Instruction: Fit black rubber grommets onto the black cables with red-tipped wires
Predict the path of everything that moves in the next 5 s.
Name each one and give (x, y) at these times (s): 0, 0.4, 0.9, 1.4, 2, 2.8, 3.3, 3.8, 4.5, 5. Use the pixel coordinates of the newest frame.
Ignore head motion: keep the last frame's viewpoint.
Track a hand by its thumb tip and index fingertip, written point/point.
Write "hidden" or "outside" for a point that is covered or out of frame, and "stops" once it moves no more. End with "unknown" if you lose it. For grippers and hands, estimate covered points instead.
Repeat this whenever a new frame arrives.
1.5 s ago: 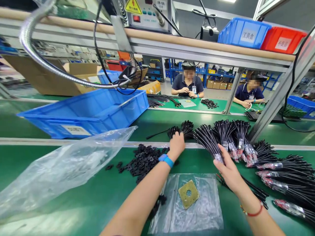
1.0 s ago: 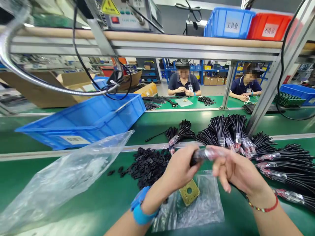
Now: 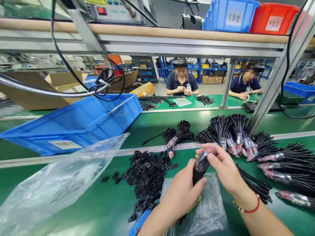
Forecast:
bundle of black red-tipped cables: (198, 172) (210, 194) (200, 183) (193, 171) (205, 176) (217, 190) (198, 176) (195, 170) (194, 169) (181, 159)
clear plastic wrap strip: (205, 159) (211, 170) (197, 157) (197, 149) (211, 160) (214, 163) (196, 160) (195, 163) (214, 159) (255, 144)
left hand: (204, 180)/(203, 170) (205, 206)/(221, 200) (208, 190)/(208, 175) (204, 174)/(202, 158) (209, 185)/(205, 173) (229, 210)/(224, 204) (206, 176)/(203, 170) (196, 173)/(197, 165) (188, 172)/(193, 168) (175, 164)/(179, 160)
right hand: (208, 156)/(202, 149) (220, 156)/(206, 156) (207, 169)/(209, 170) (221, 165)/(223, 171) (218, 149)/(212, 153) (240, 142)/(236, 144) (206, 174)/(207, 174) (200, 180)/(204, 187) (223, 148)/(218, 151) outside

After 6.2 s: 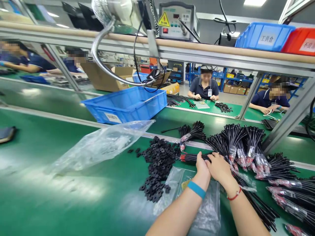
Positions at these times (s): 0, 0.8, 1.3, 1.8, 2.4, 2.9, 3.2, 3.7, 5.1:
bundle of black red-tipped cables: (198, 159) (198, 161) (196, 161) (206, 160) (207, 163) stops
bundle of black red-tipped cables: (192, 134) (192, 134) (192, 134) (192, 134) (192, 134) (195, 129) (200, 130) (181, 142) (182, 144)
clear plastic wrap strip: (186, 138) (186, 138) (186, 138) (186, 138) (186, 138) (194, 145) (204, 152) (203, 157) (201, 154)
left hand: (202, 151)/(204, 152) (204, 165)/(205, 166) (205, 172)/(207, 169) (200, 173)/(201, 153) (205, 156)/(203, 145) (196, 130)/(196, 133) (206, 131)/(209, 132) (174, 134)/(184, 127) (187, 135)/(186, 137)
right hand: (207, 159)/(210, 154) (205, 164)/(203, 158) (203, 165)/(197, 159) (216, 170)/(219, 167) (221, 157)/(221, 155) (231, 153)/(226, 150) (213, 160)/(212, 147) (212, 156)/(205, 166) (209, 162)/(206, 158)

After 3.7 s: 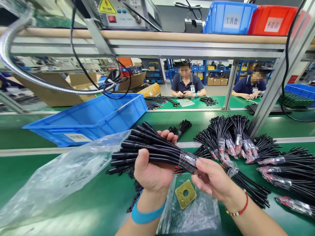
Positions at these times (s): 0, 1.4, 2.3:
bundle of black red-tipped cables: (160, 151) (162, 152) (172, 155)
left hand: (142, 148)/(158, 135) (166, 142)/(166, 144) (183, 148)/(175, 145)
right hand: (197, 159)/(192, 171) (196, 165)/(193, 162) (201, 157)/(198, 161)

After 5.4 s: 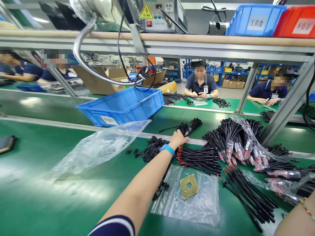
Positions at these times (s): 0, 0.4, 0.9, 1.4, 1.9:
bundle of black red-tipped cables: (183, 132) (179, 114) (186, 128) (178, 141) (177, 144)
clear plastic wrap strip: hidden (268, 154) (239, 136) stops
clear plastic wrap strip: hidden (179, 126) (204, 149) (196, 154) (194, 159)
left hand: (187, 133)/(183, 130) (182, 117)/(182, 117) (177, 116)/(190, 115) (179, 134)/(179, 131) (177, 132)/(180, 133)

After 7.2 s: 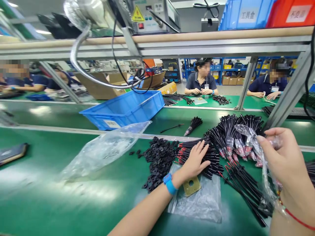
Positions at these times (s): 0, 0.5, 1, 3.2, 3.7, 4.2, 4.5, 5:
left hand: (210, 164)/(210, 147) (263, 194)/(258, 184) (215, 162)/(213, 153) (181, 141)/(187, 163) (133, 135)/(130, 133) (131, 151)/(139, 147) (148, 187)/(155, 181) (170, 189)/(171, 190)

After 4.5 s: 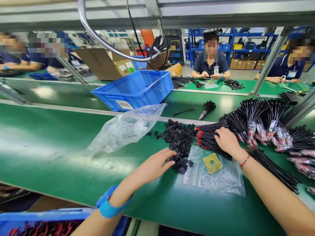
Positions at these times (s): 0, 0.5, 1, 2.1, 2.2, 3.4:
single black red-tipped cable: hidden (230, 124) (233, 168) (223, 159) (222, 161) (222, 172)
black rubber grommet: hidden hidden (216, 150) (213, 154) (213, 155) (218, 170)
left hand: (175, 162)/(179, 157) (192, 165)/(193, 167) (216, 153)/(214, 149) (215, 156)/(211, 155) (215, 157)/(212, 155) (217, 172)/(216, 173)
right hand: (217, 137)/(216, 136) (230, 132)/(225, 123) (224, 166)/(220, 167) (230, 164)/(223, 161) (229, 164)/(222, 162) (223, 171)/(224, 182)

